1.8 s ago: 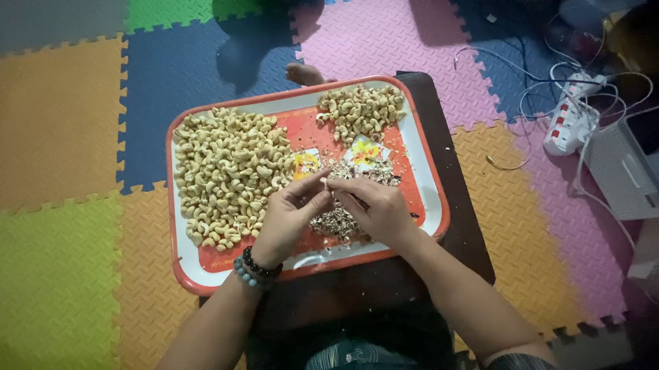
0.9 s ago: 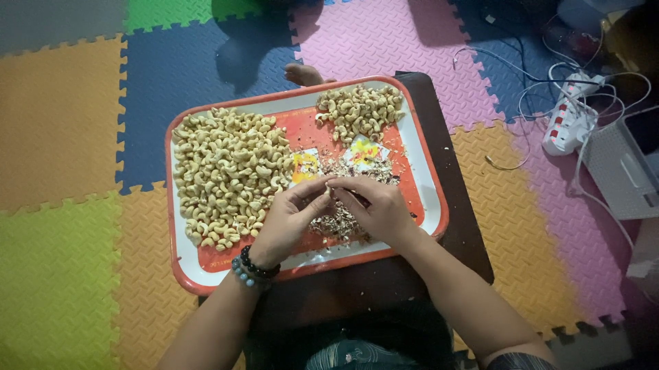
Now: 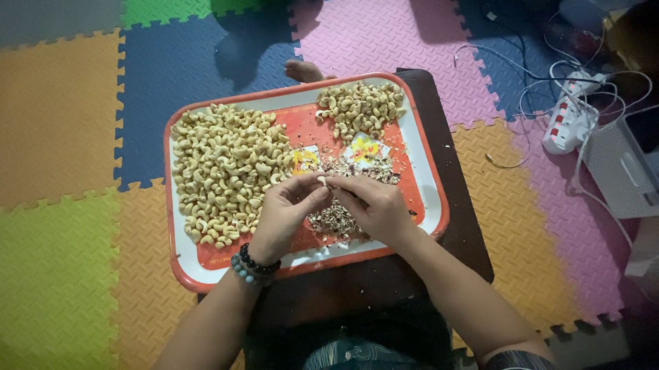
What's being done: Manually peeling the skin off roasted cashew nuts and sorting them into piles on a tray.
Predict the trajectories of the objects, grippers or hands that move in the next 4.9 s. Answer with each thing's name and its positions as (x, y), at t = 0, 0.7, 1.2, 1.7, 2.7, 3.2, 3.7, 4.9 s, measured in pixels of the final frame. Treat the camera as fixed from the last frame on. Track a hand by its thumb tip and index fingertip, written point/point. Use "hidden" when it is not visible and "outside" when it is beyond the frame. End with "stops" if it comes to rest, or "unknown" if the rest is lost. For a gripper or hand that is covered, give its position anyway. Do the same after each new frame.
small dark peeling knife: (412, 213) (414, 212) (414, 212) (414, 210) (415, 205) (426, 207) (430, 207) hidden
left hand: (324, 190)/(324, 176) (327, 193)/(330, 179) (322, 186)/(323, 172) (324, 190)/(326, 174) (327, 194)/(327, 186) (290, 135)/(293, 128) (318, 127)/(320, 124) (331, 192)/(326, 176)
right hand: (337, 190)/(329, 179) (339, 186)/(332, 181) (338, 188)/(329, 177) (339, 184)/(332, 175) (339, 186)/(328, 179) (346, 182)/(342, 177) (351, 181)/(344, 173) (342, 191)/(333, 175)

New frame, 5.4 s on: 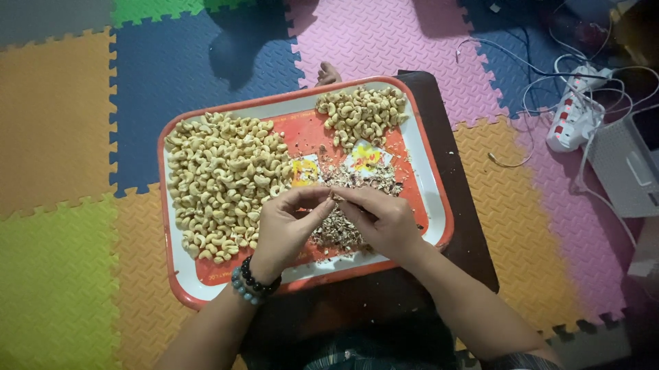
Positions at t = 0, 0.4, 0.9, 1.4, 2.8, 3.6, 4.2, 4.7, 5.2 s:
left hand: (334, 204)/(328, 191) (335, 207)/(330, 194) (337, 209)/(331, 196) (333, 202)/(329, 192) (328, 202)/(324, 193) (327, 205)/(323, 203) (320, 199)/(324, 204) stops

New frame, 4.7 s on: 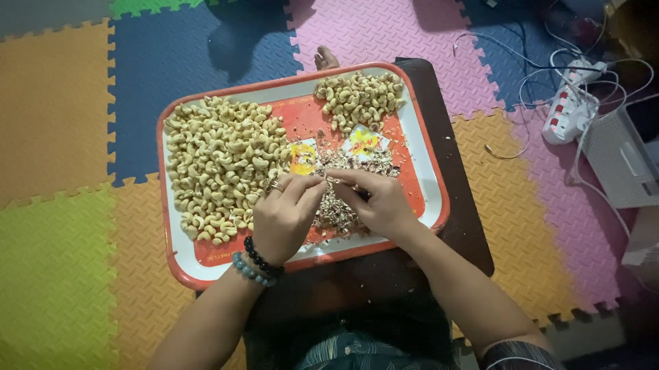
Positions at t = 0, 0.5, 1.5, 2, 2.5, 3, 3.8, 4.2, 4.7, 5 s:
cashew nut: hidden hidden (330, 143) (324, 170) (321, 173) (326, 178) (324, 178) (323, 176) (324, 180) (328, 179)
left hand: (319, 183)/(324, 186) (319, 184)/(326, 186) (327, 146)/(330, 136) (322, 177)/(322, 164) (321, 181)/(321, 171) (326, 184)/(326, 175) (324, 186)/(323, 178) stops
right hand: (339, 190)/(329, 176) (343, 176)/(332, 168) (355, 166)/(349, 151) (338, 180)/(329, 168) (335, 184)/(326, 177) (332, 182)/(326, 177) (333, 184)/(326, 179) (335, 185)/(329, 171) (334, 184)/(326, 177) (339, 181)/(333, 170)

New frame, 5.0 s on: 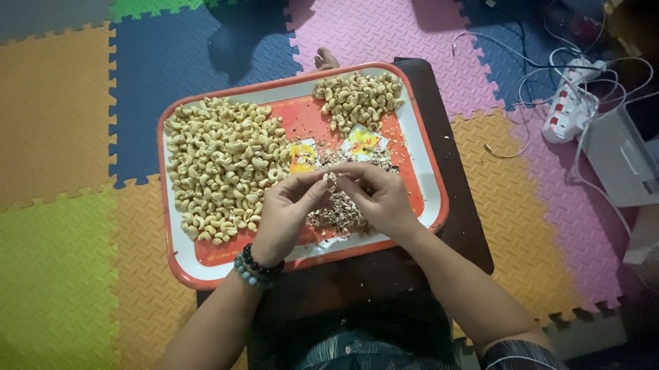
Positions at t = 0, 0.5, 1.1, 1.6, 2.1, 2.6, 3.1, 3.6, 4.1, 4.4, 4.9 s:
left hand: (323, 185)/(325, 176) (323, 184)/(326, 174) (318, 177)/(323, 170) (323, 182)/(327, 175) (326, 183)/(330, 176) (282, 137)/(280, 124) (329, 129)/(328, 129) (322, 173)/(325, 162) (322, 182)/(322, 171) stops
right hand: (340, 180)/(335, 169) (336, 185)/(328, 175) (336, 185)/(327, 169) (335, 181)/(328, 175) (339, 182)/(332, 177) (332, 189)/(327, 187) (339, 182)/(331, 175) (343, 179)/(334, 164) (337, 184)/(327, 171) stops

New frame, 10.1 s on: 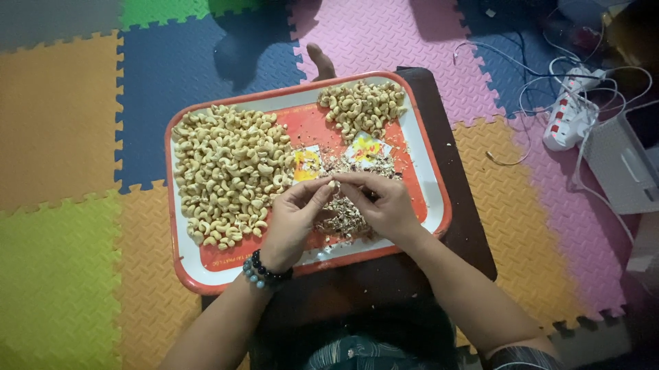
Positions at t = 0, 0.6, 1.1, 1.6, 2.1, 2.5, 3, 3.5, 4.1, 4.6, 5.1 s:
left hand: (329, 188)/(333, 179) (326, 185)/(329, 169) (329, 190)/(326, 179) (331, 188)/(331, 173) (330, 190)/(331, 181) (327, 188)/(329, 181) (330, 189)/(330, 174) (326, 188)/(326, 181) (331, 191)/(327, 181) (294, 129)/(300, 115) (318, 128)/(317, 121)

